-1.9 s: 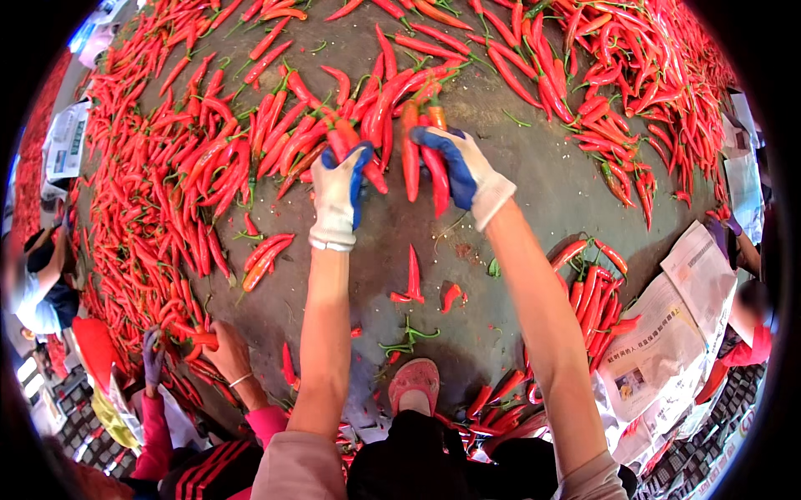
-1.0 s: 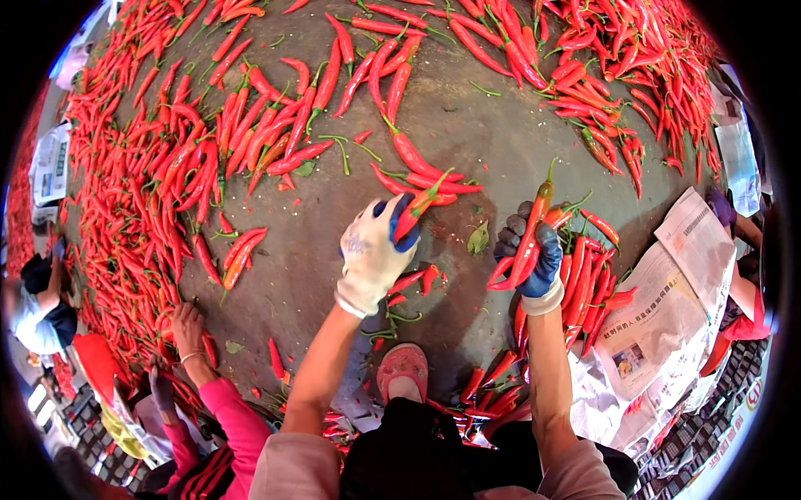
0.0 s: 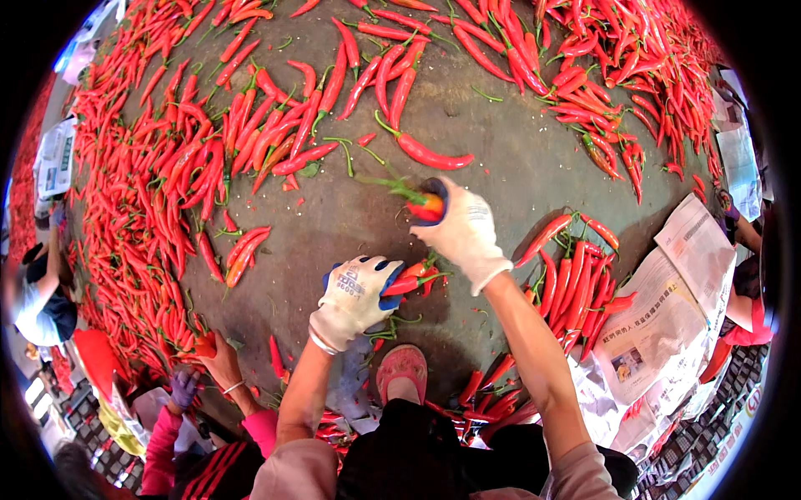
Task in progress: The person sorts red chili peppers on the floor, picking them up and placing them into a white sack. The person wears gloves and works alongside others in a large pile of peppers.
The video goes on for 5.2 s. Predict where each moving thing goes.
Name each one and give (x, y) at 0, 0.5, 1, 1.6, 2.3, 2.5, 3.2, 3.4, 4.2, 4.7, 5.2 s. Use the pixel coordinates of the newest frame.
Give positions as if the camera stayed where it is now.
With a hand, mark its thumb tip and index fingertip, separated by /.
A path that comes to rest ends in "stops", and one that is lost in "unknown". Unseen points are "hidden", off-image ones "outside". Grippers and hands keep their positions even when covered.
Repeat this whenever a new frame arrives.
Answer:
bunch of red chili peppers: (428, 206) (420, 179) (470, 120) (426, 185) (443, 215) (450, 197) (437, 161) (431, 99) (450, 211) (451, 218) (479, 196)
handful of red chili peppers: (405, 280) (335, 258) (331, 102) (394, 184) (420, 212) (427, 180) (405, 154) (402, 86) (426, 200) (426, 214) (458, 181)
left hand: (397, 296)/(400, 266) (355, 285)/(355, 255) (355, 112)/(351, 104) (410, 208)/(406, 181) (442, 240)/(426, 215) (437, 200)/(412, 164) (428, 169)/(429, 151) (424, 92)/(422, 84) (440, 229)/(451, 210) (452, 240)/(456, 194) (464, 204)/(478, 203)
right hand: (414, 228)/(431, 187) (432, 192)/(430, 156) (455, 123)/(450, 122) (432, 192)/(427, 182) (453, 236)/(453, 228) (450, 203)/(450, 197) (453, 163)/(442, 153) (444, 85)/(437, 85) (469, 213)/(462, 201) (452, 243)/(477, 193) (505, 192)/(485, 190)

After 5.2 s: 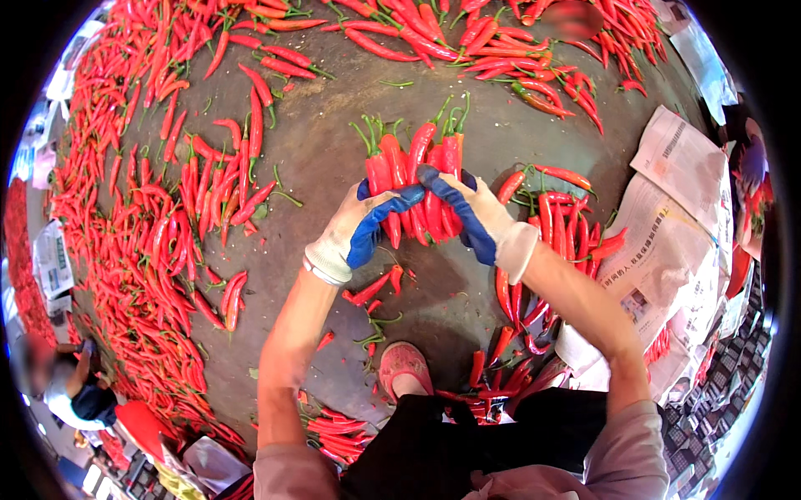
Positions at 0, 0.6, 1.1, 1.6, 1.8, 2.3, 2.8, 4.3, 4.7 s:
bunch of red chili peppers: (417, 181) (641, 301) (664, 351) (651, 281) (648, 283) (668, 304) stops
handful of red chili peppers: (388, 175) (657, 309) (677, 344) (666, 281) (664, 283) hidden hidden hidden hidden
broken red chili pieces: (374, 287) hidden hidden hidden hidden hidden (405, 301) hidden hidden
left hand: (400, 196)/(417, 189) (653, 361)/(650, 317) (671, 370)/(675, 351) (661, 283)/(678, 264) (655, 279)/(672, 263) (654, 269)/(667, 239) (417, 317)/(403, 282) (473, 416)/(469, 402) (458, 433)/(448, 420)
right hand: (434, 171)/(421, 173) (649, 353)/(654, 288) (666, 365)/(665, 351) (657, 291)/(659, 272) (659, 292)/(661, 274) (685, 379)/(669, 353) (528, 339)/(517, 327) (501, 360)/(502, 331) (501, 416)/(493, 404)

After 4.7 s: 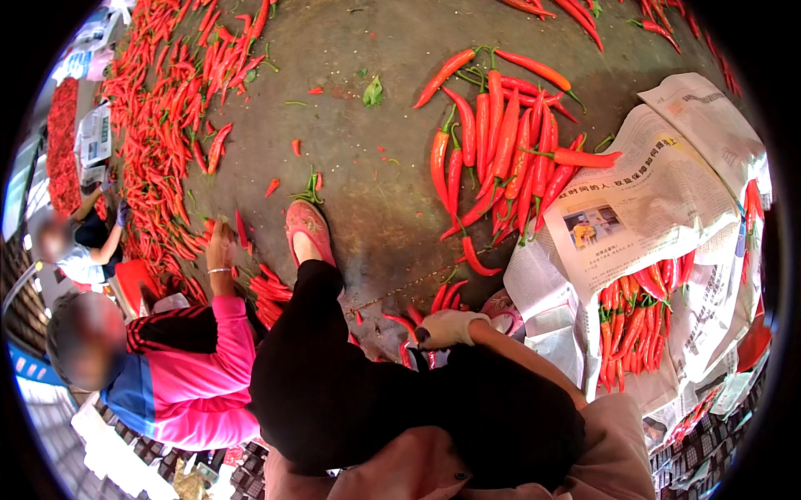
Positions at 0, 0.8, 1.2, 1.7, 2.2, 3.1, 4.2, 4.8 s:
left hand: (380, 353)/(374, 334) (377, 345)/(374, 326) (348, 350)/(343, 331) (319, 320)/(319, 303) (307, 138)/(298, 107) (325, 144)/(321, 116) unknown
right hand: (421, 344)/(420, 331) (434, 307)/(445, 273) (433, 325)/(437, 300) (403, 284)/(396, 264) (431, 137)/(423, 127) (402, 136)/(408, 123) unknown

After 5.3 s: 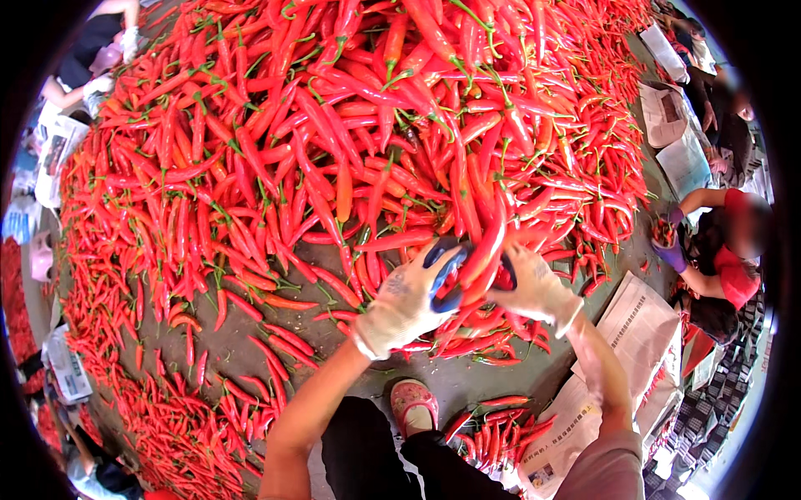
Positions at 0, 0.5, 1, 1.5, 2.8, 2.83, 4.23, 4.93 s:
loose heap of red chili peppers: (478, 244) (434, 251) (438, 248) (430, 258) (382, 328) (393, 315) (476, 287) (490, 261)
left hand: (458, 297)/(462, 246) (380, 193)/(328, 160) (382, 206)/(343, 185) (392, 216)/(383, 223) (351, 292)/(327, 253) (361, 273)/(336, 233) (443, 261)/(427, 218) (475, 216)/(450, 186)
right hand: (490, 287)/(495, 250) (475, 163)/(508, 152) (481, 171)/(489, 159) (466, 190)/(457, 183) (420, 199)/(448, 167) (418, 190)/(445, 161) (562, 243)/(562, 238) (541, 217)/(531, 212)

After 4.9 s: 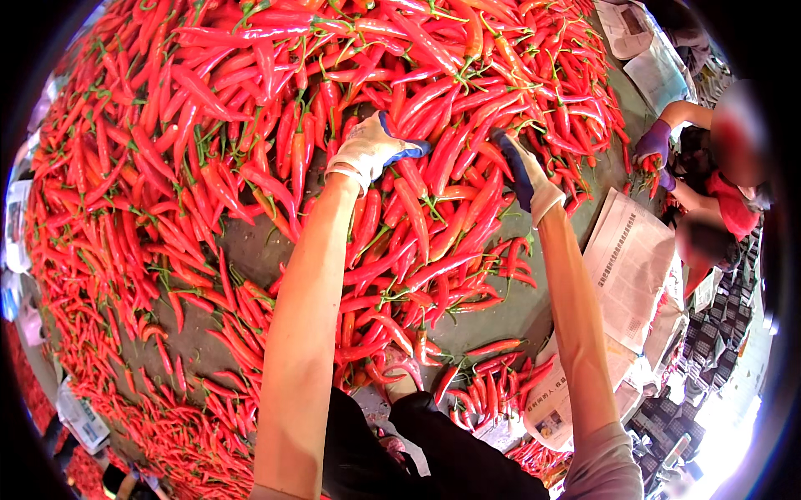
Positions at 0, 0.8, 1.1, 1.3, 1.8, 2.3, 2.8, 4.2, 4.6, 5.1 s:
loose heap of red chili peppers: (444, 194) (398, 286) (366, 331) (339, 378) (384, 408) (395, 352) (403, 341) (392, 333) (329, 341) (329, 341)
long red chili pepper: hidden hidden hidden hidden hidden hidden hidden hidden (420, 357) (435, 417)
left hand: (419, 147)/(388, 121) (362, 227)/(354, 217) (348, 295)/(342, 272) (328, 362)/(324, 334) (336, 405)/(319, 389) (420, 399)/(426, 371) (413, 399)/(420, 370) (433, 348)/(427, 320) (427, 383)/(415, 359) (431, 429)/(431, 420)
right hand: (500, 137)/(489, 134) (409, 200)/(397, 199) (378, 268)/(375, 257) (338, 350)/(359, 325) (512, 267)/(528, 251) (417, 334)/(443, 301) (451, 423)/(449, 414) (466, 370)/(472, 351) (481, 380)/(493, 358) (462, 427)/(455, 417)

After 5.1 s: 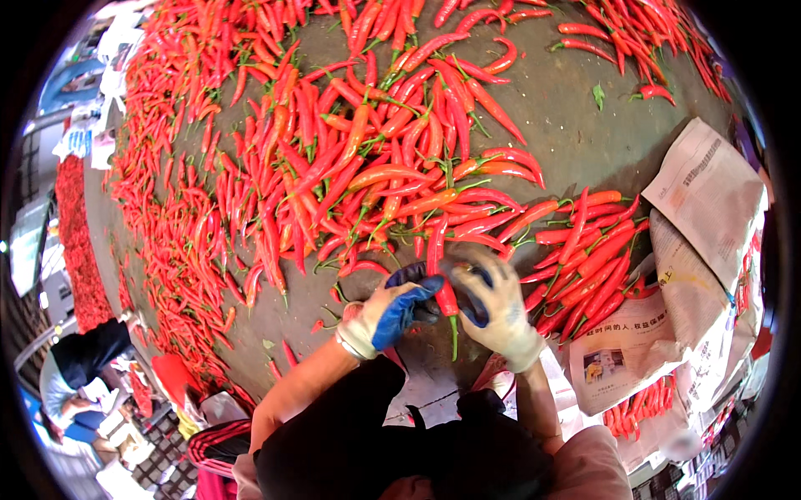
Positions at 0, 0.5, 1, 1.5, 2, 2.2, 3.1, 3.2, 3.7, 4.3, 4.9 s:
red chili pepper: hidden hidden hidden (362, 262) (414, 284) (419, 289) (420, 317) (433, 323) (492, 294) (403, 291) (415, 307)
red chili pepper: hidden hidden hidden (333, 240) (343, 308) (346, 306) (400, 307) (418, 310) hidden hidden hidden
curved orange-red chili pepper: hidden hidden hidden hidden (351, 289) (351, 289) (351, 289) (351, 289) (366, 301) (326, 226) (366, 302)
straight orange-red chili pepper: hidden hidden hidden hidden (315, 240) (315, 240) (315, 240) (315, 240) (315, 240) (343, 265) (373, 291)
left hand: (426, 282)/(433, 274) (400, 334)/(413, 309) (305, 220)/(283, 209) (342, 262)/(332, 240) (351, 319)/(354, 303) (356, 317)/(345, 297) (392, 322)/(401, 306) (412, 327)/(418, 311) (366, 313)/(362, 290) (342, 240)/(318, 223) (386, 315)/(389, 294)
right hand: (469, 303)/(464, 265) (434, 289)/(444, 244) (327, 232)/(339, 185) (356, 286)/(364, 244) (411, 305)/(425, 268) (416, 309)/(428, 272) (409, 336)/(422, 303) (417, 342)/(431, 309) (488, 300)/(503, 271) (396, 307)/(395, 272) (399, 327)/(407, 299)

